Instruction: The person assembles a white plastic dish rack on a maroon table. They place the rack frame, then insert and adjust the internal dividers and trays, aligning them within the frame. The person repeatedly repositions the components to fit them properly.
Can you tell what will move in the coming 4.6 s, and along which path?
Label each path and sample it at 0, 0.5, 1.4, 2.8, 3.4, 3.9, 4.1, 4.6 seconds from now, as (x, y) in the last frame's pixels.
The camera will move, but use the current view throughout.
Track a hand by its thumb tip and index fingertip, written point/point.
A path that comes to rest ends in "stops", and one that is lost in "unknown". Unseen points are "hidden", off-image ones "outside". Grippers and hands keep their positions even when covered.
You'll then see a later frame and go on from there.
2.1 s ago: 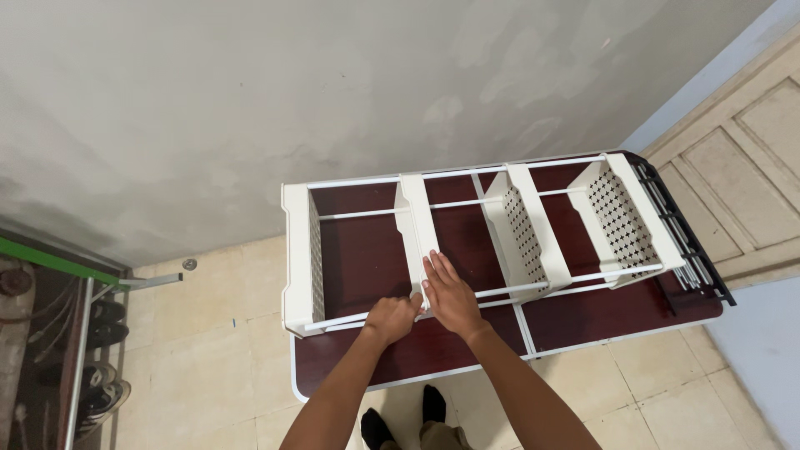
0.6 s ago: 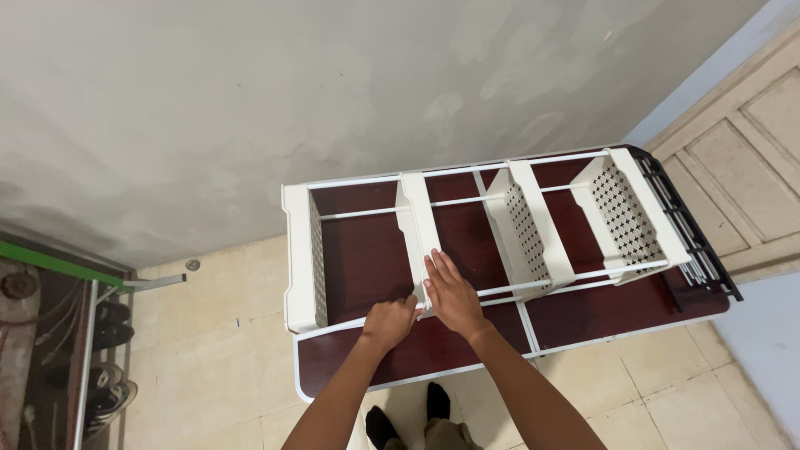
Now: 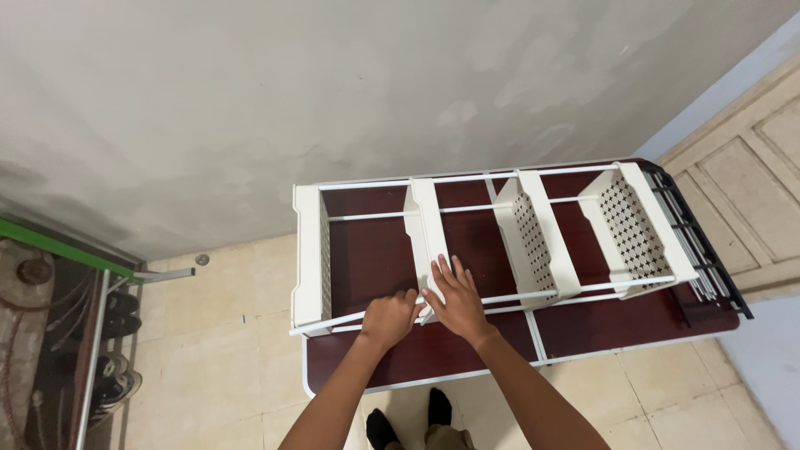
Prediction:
white plastic rod: (356, 316) (354, 312) (375, 268) (497, 236) (546, 220) (588, 209) (599, 207) (640, 217)
left hand: (424, 305)/(408, 305) (422, 307)/(406, 303) (403, 282)/(417, 250) (506, 250)/(521, 216) (547, 238)/(572, 209) (577, 226)/(612, 205) (597, 224)/(631, 204) (637, 239)/(674, 222)
right hand: (425, 292)/(434, 265) (425, 298)/(433, 268) (425, 299)/(432, 268) (533, 277)/(536, 248) (577, 265)/(585, 238) (608, 255)/(620, 232) (617, 254)/(631, 233) (655, 267)/(668, 246)

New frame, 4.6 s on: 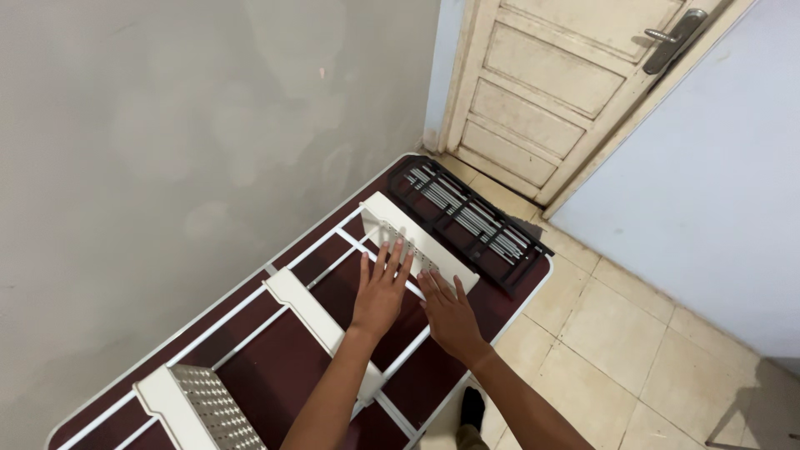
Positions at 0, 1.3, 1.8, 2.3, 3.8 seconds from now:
white plastic rod: (381, 264) (436, 229) (434, 235) (434, 231) (437, 227)
left hand: (395, 283)/(410, 251) (454, 255)/(439, 231) (454, 257)/(435, 234) (453, 256)/(434, 233) (439, 263)/(418, 238)
right hand: (423, 303)/(420, 276) (467, 258)/(463, 240) (461, 264)/(459, 244) (465, 271)/(455, 250) (451, 251)/(449, 227)

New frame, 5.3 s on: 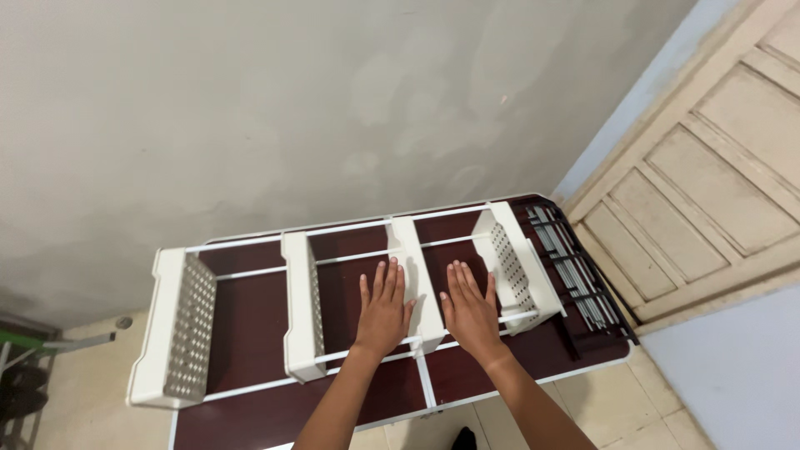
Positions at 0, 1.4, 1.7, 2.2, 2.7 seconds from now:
left hand: (412, 301)/(398, 268) (311, 304)/(283, 282) (290, 305)/(260, 283) (255, 294)/(229, 267) (223, 288)/(196, 258)
right hand: (444, 296)/(451, 267) (332, 279)/(326, 256) (307, 283)/(301, 261) (275, 280)/(269, 258) (236, 272)/(231, 250)

